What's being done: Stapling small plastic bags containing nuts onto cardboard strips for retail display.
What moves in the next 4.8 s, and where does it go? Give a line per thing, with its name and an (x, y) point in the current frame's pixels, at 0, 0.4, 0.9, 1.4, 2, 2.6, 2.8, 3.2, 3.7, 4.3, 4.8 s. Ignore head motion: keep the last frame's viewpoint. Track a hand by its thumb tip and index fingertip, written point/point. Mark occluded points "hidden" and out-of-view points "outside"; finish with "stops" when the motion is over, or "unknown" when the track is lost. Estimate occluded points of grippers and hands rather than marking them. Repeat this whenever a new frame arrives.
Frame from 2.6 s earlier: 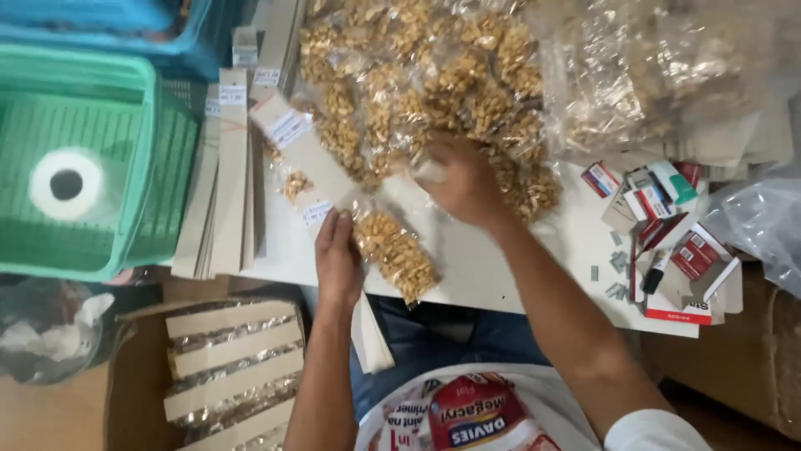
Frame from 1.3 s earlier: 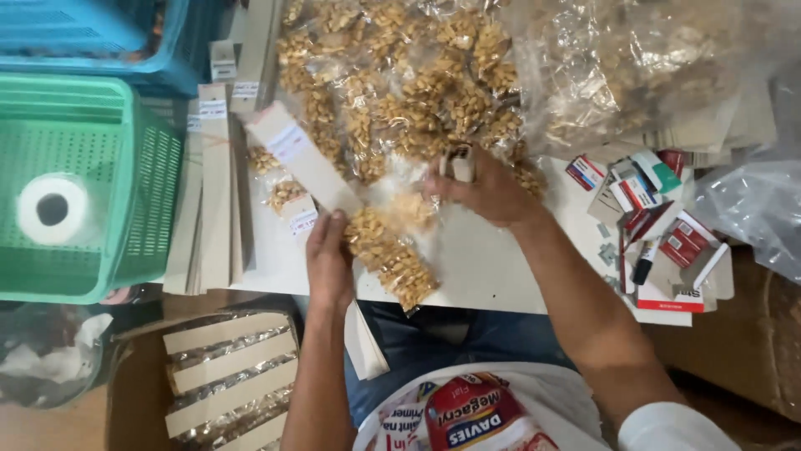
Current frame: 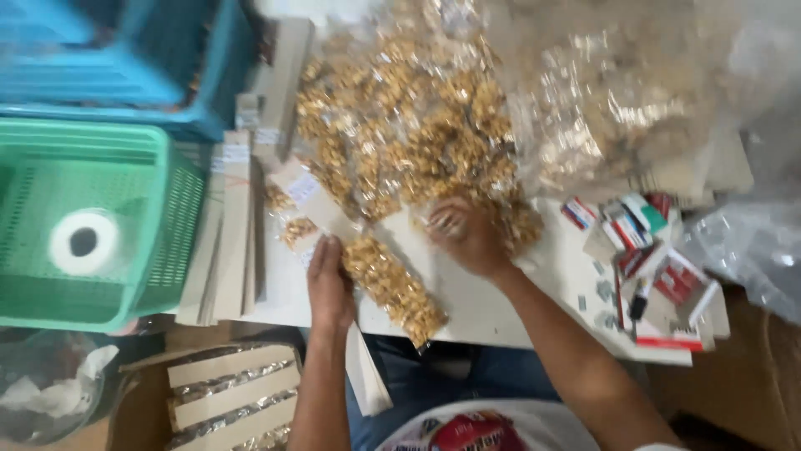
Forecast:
small beige stapler: (447, 222) (378, 194) (374, 166) (392, 152) (377, 198) (401, 259) (405, 258) (393, 154) (439, 245) (453, 253) (460, 76)
labelled cardboard strip with nut bags: (354, 248) (367, 240) (375, 243) (358, 244) (368, 246) (387, 248) (386, 248) (393, 252) (346, 319) outside hidden
small clear bag of nuts: (365, 254) (383, 260) (387, 262) (372, 256) hidden hidden hidden hidden hidden hidden hidden
small clear bag of nuts: hidden hidden hidden (380, 194) (360, 156) (378, 226) (378, 226) (388, 237) (379, 351) hidden hidden
left hand: (336, 237)/(326, 233) (355, 224)/(367, 217) (359, 228)/(374, 251) (329, 230)/(340, 224) (334, 220)/(330, 214) (367, 202)/(378, 202) (365, 209)/(372, 216) (380, 211)/(389, 218) (339, 332)/(340, 325) outside/(278, 447) (281, 382)/(272, 369)
right hand: (435, 229)/(435, 223) (366, 210)/(374, 198) (352, 145)/(344, 179) (374, 163)/(383, 155) (373, 184)/(372, 180) (389, 228)/(390, 228) (393, 232)/(395, 231) (378, 131)/(358, 157) (431, 212)/(433, 240) (435, 236)/(440, 250) (444, 81)/(454, 70)

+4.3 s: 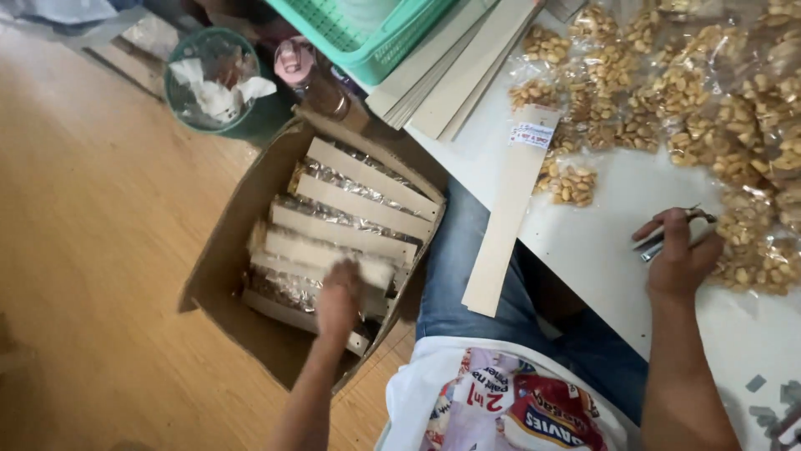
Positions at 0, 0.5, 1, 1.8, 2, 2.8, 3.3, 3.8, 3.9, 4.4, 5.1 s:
small beige stapler: (673, 236) outside outside (723, 151) (650, 184) (661, 205) (688, 189) (755, 141) (704, 144) (582, 229) (658, 169)
labelled cardboard strip: (511, 210) (511, 210) (491, 201) (550, 188) (530, 167) (669, 31) (663, 36) (661, 31) (643, 32) (545, 20) (659, 44)
small clear bag of nuts: (571, 184) (571, 184) (571, 184) (571, 184) (571, 184) (591, 227) (590, 217) (589, 202) (575, 199) (516, 214) hidden
small clear bag of nuts: hidden hidden hidden hidden hidden hidden hidden (665, 226) (660, 225) (638, 217) (613, 216)
left hand: (349, 278)/(355, 268) (411, 225)/(405, 208) (478, 270)/(464, 223) (521, 232)/(487, 245) (501, 240)/(495, 243) (578, 177)/(595, 206) (608, 190)/(622, 166) (612, 177)/(627, 148) (582, 180)/(591, 148) (517, 196)/(524, 201) (587, 174)/(585, 201)
right hand: (674, 206)/(654, 222) outside outside (764, 130)/(735, 135) (677, 166)/(681, 157) (634, 206)/(643, 201) (646, 194)/(661, 179) (703, 135)/(693, 136) (742, 98)/(659, 117) (566, 241)/(605, 216) (628, 168)/(636, 169)

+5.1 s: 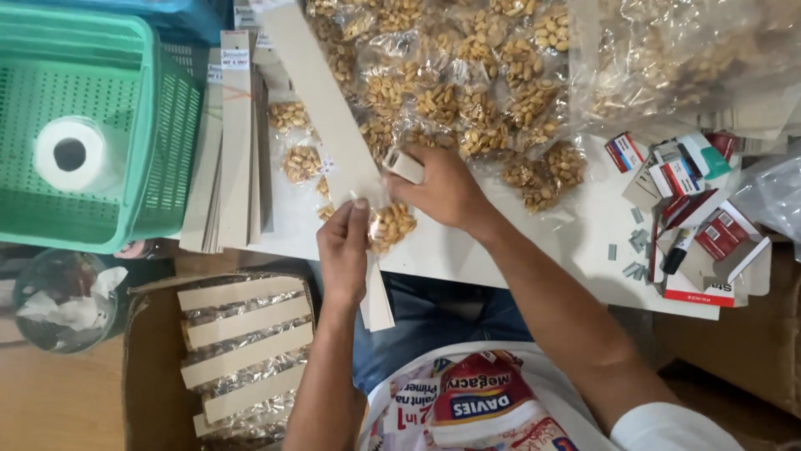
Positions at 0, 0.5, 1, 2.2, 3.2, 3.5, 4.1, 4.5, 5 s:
small beige stapler: (404, 165) (402, 150) (434, 133) (448, 168) (434, 73) (460, 70) (405, 137) (417, 116) (478, 80)
labelled cardboard strip: (319, 94) (339, 81) (289, 88) (310, 123) (335, 95) (337, 127) (343, 113) (372, 116) (352, 135)
small clear bag of nuts: hidden hidden (374, 199) (391, 227) hidden hidden hidden hidden hidden
left hand: (356, 203)/(373, 221) (389, 209)/(398, 213) (346, 197)/(352, 181) (361, 203)/(350, 197) (378, 198)/(387, 212) (366, 194)/(357, 183) (377, 190)/(388, 192) (398, 202)/(407, 210) (371, 193)/(364, 183)
right hand: (381, 180)/(393, 173) (353, 122)/(368, 120) (400, 167)/(398, 162) (429, 182)/(432, 170) (407, 71)/(417, 79) (443, 79)/(455, 63) (381, 155)/(392, 136) (391, 88)/(375, 126) (483, 89)/(483, 56)

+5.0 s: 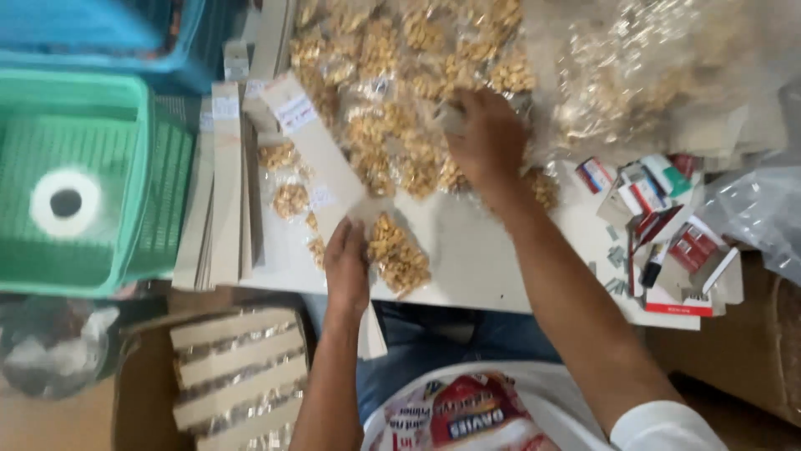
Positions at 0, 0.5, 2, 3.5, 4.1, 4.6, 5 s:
small beige stapler: (451, 118) (388, 174) (371, 166) (346, 155) (382, 154) (363, 172) (351, 153)
labelled cardboard strip: (335, 173) (340, 168) (331, 185) (321, 197) (315, 206) (331, 197) (342, 216)
small clear bag of nuts: hidden hidden hidden hidden hidden (360, 232) (374, 249)
left hand: (356, 226)/(350, 216) (360, 219)/(374, 233) (340, 219)/(358, 227) (339, 228)/(359, 245) (327, 233)/(316, 231) (335, 211)/(352, 202) (351, 231)/(363, 254)
right hand: (456, 126)/(453, 97) (371, 196)/(380, 180) (340, 179)/(357, 174) (309, 141)/(310, 166) (380, 169)/(383, 141) (354, 187)/(360, 175) (325, 140)/(326, 179)

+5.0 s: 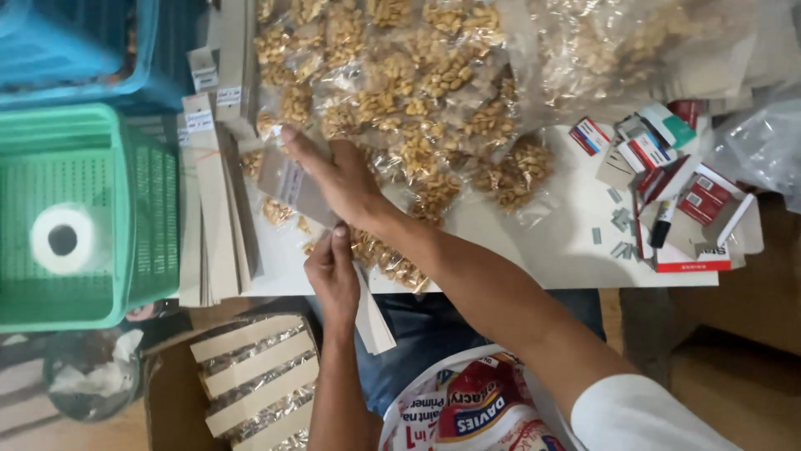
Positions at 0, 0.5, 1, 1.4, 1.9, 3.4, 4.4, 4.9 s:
small beige stapler: (320, 153) (381, 132) (333, 164) (314, 142) (384, 117) (509, 200) (476, 52) (413, 179)
labelled cardboard strip: (328, 215) (326, 212) (330, 216) (344, 223) (344, 221) outside hidden hidden
labelled cardboard strip: (370, 316) (370, 316) (370, 316) (370, 316) (370, 316) (370, 316) (370, 316) (327, 265)
small clear bag of nuts: (365, 244) (352, 228) hidden hidden hidden hidden hidden hidden
small clear bag of nuts: hidden hidden (346, 224) (364, 239) (346, 221) hidden hidden hidden
small clear bag of nuts: hidden hidden hidden hidden (345, 168) outside hidden hidden
left hand: (339, 230)/(355, 251) (313, 214)/(305, 209) (312, 217)/(334, 217) (337, 226)/(356, 239) (307, 213)/(305, 199) outside (320, 353)/(307, 346) (361, 335)/(345, 327)
right hand: (289, 144)/(301, 182) (384, 147)/(384, 118) (327, 193)/(330, 177) (280, 130)/(297, 175) (360, 151)/(364, 143) (515, 233)/(486, 177) (475, 66)/(482, 34) (433, 174)/(408, 176)

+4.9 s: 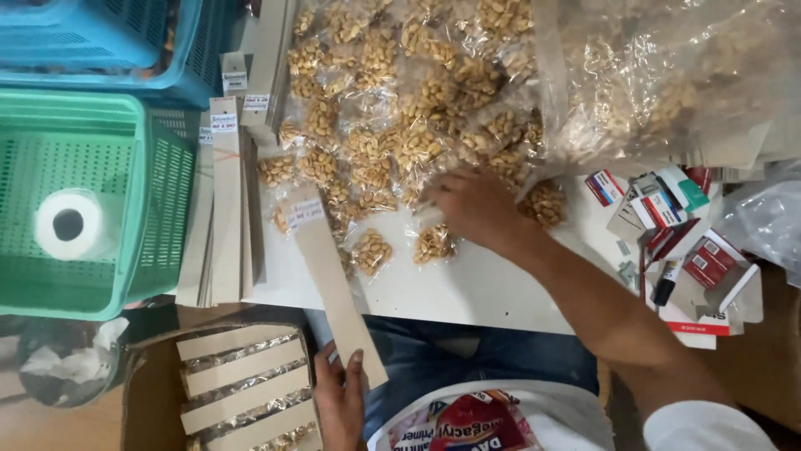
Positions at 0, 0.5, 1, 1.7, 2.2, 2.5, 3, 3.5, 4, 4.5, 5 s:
small beige stapler: (429, 205) (441, 211) (471, 239) (438, 211) (412, 200) (433, 231) (409, 227) (414, 184) (446, 181) (415, 188) (437, 179)
labelled cardboard strip: (335, 286) (338, 260) (293, 142) (351, 164) (310, 135) (268, 151) (330, 144) (362, 137) (314, 158) (356, 143) (351, 135)
small clear bag of nuts: hidden hidden hidden (407, 277) (391, 273) (384, 271) hidden hidden hidden hidden hidden
small clear bag of nuts: hidden hidden hidden hidden (441, 256) (441, 256) (396, 261) (402, 258) (388, 253) hidden hidden
small clear bag of nuts: hidden hidden hidden hidden hidden hidden hidden hidden (416, 190) (407, 251) (420, 259)
left hand: (356, 355)/(340, 344) (347, 326)/(349, 344) (364, 254)/(369, 245) (393, 245)/(403, 228) (392, 270)/(358, 240) (361, 272)/(366, 277) (349, 240)/(369, 235) (396, 247)/(408, 254) (364, 231)/(356, 217) (385, 223)/(405, 241) (394, 238)/(405, 246)
right hand: (450, 204)/(425, 202) (454, 222)/(439, 190) (431, 280)/(432, 257) (410, 242)/(413, 201) (395, 183)/(379, 190) (440, 242)/(443, 212) (400, 239)/(398, 213) (401, 164)/(386, 184) (423, 181)/(430, 173) (388, 200)/(410, 186) (419, 187)/(441, 156)

